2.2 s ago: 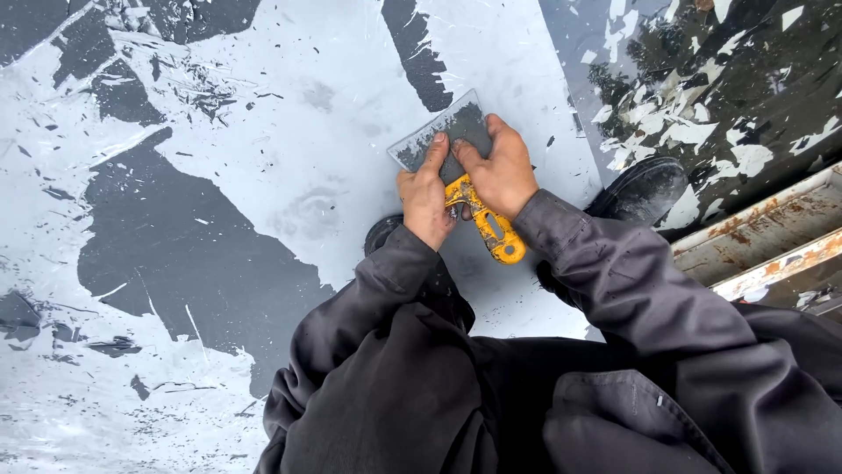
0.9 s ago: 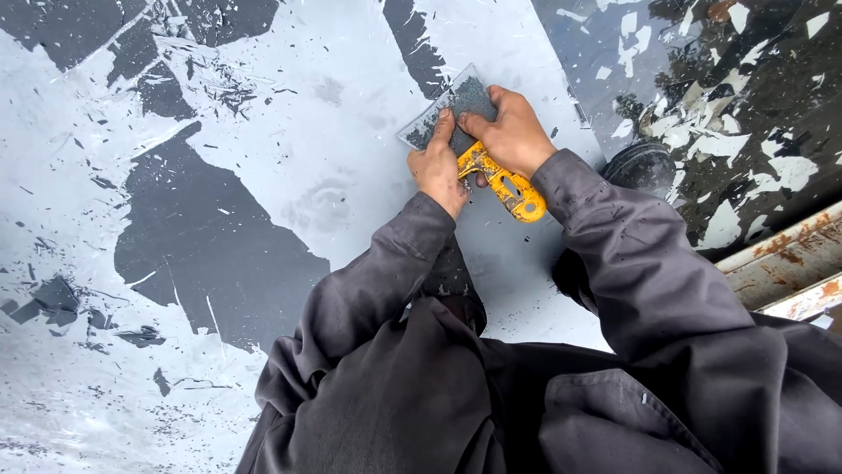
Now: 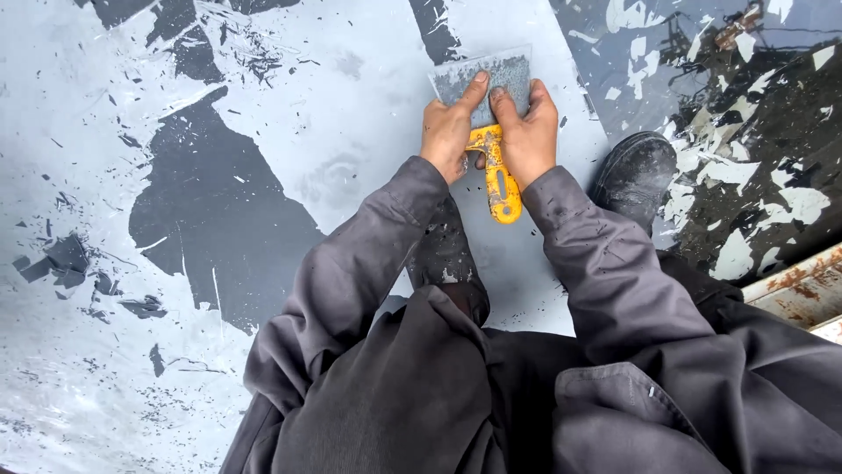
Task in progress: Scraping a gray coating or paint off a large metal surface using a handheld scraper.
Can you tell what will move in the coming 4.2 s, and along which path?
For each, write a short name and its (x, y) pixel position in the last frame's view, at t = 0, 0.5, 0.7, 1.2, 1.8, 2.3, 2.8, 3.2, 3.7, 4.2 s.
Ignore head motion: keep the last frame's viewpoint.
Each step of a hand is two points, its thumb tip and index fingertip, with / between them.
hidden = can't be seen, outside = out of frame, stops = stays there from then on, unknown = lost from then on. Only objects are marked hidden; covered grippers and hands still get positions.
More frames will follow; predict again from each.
yellow-handled metal scraper: (488, 129) (461, 130) (434, 98) (394, 141) (456, 132) (462, 124) (435, 131) (438, 144) (436, 120) (476, 100)
left hand: (473, 80)/(477, 94) (437, 84)/(461, 96) (403, 56)/(431, 68) (373, 98)/(384, 116) (433, 93)/(457, 105) (439, 92)/(456, 104) (433, 81)/(429, 95) (429, 84)/(440, 105) (430, 63)/(438, 75) (445, 60)/(454, 74)
right hand: (491, 94)/(496, 89) (463, 97)/(473, 93) (427, 60)/(433, 54) (399, 105)/(405, 100) (457, 96)/(469, 92) (459, 83)/(462, 83) (447, 97)/(450, 97) (450, 117)/(456, 111) (448, 89)/(454, 88) (470, 66)/(471, 62)

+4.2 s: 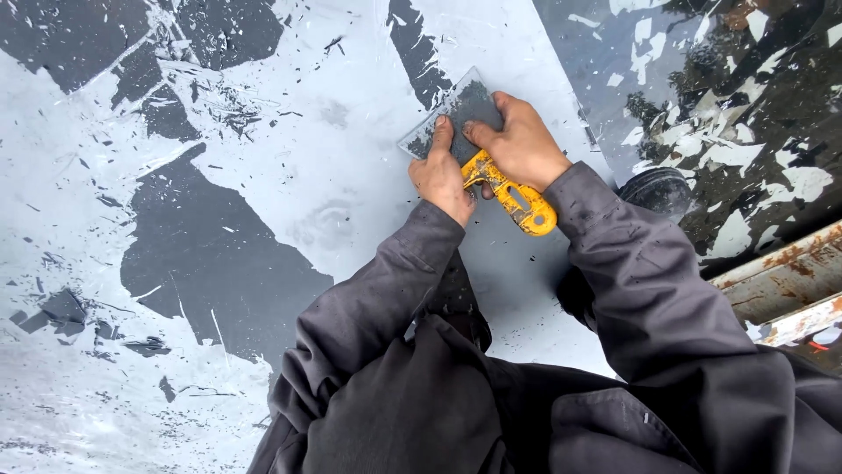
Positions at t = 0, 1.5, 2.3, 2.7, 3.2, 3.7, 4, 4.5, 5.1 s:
yellow-handled metal scraper: (475, 157) (460, 200) (474, 167) (497, 150) (410, 127) (439, 198) (426, 179) (436, 167) (433, 186)
left hand: (440, 116)/(450, 125) (440, 171)/(453, 174) (444, 143)/(472, 138) (457, 137)/(483, 127) (393, 104)/(408, 108) (424, 149)/(429, 148) (418, 131)/(424, 133) (422, 111)/(428, 116) (414, 137)/(420, 132)
right hand: (468, 125)/(468, 115) (464, 171)/(467, 149) (462, 125)/(475, 114) (468, 118)/(471, 111) (420, 103)/(416, 100) (443, 172)/(449, 158) (438, 154)/(440, 148) (446, 135)/(447, 130) (440, 153)/(446, 139)

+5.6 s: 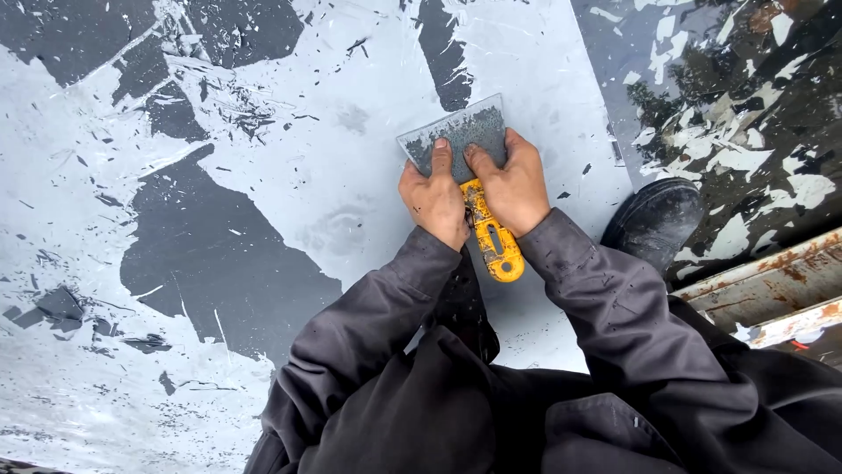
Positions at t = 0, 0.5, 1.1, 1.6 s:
yellow-handled metal scraper: (470, 184) (436, 111) (456, 173) (475, 204)
left hand: (439, 139)/(444, 135) (409, 64)/(416, 60) (421, 139)/(431, 148) (448, 171)/(454, 164)
right hand: (472, 149)/(472, 143) (440, 71)/(441, 68) (517, 183)/(519, 166) (527, 224)/(525, 211)

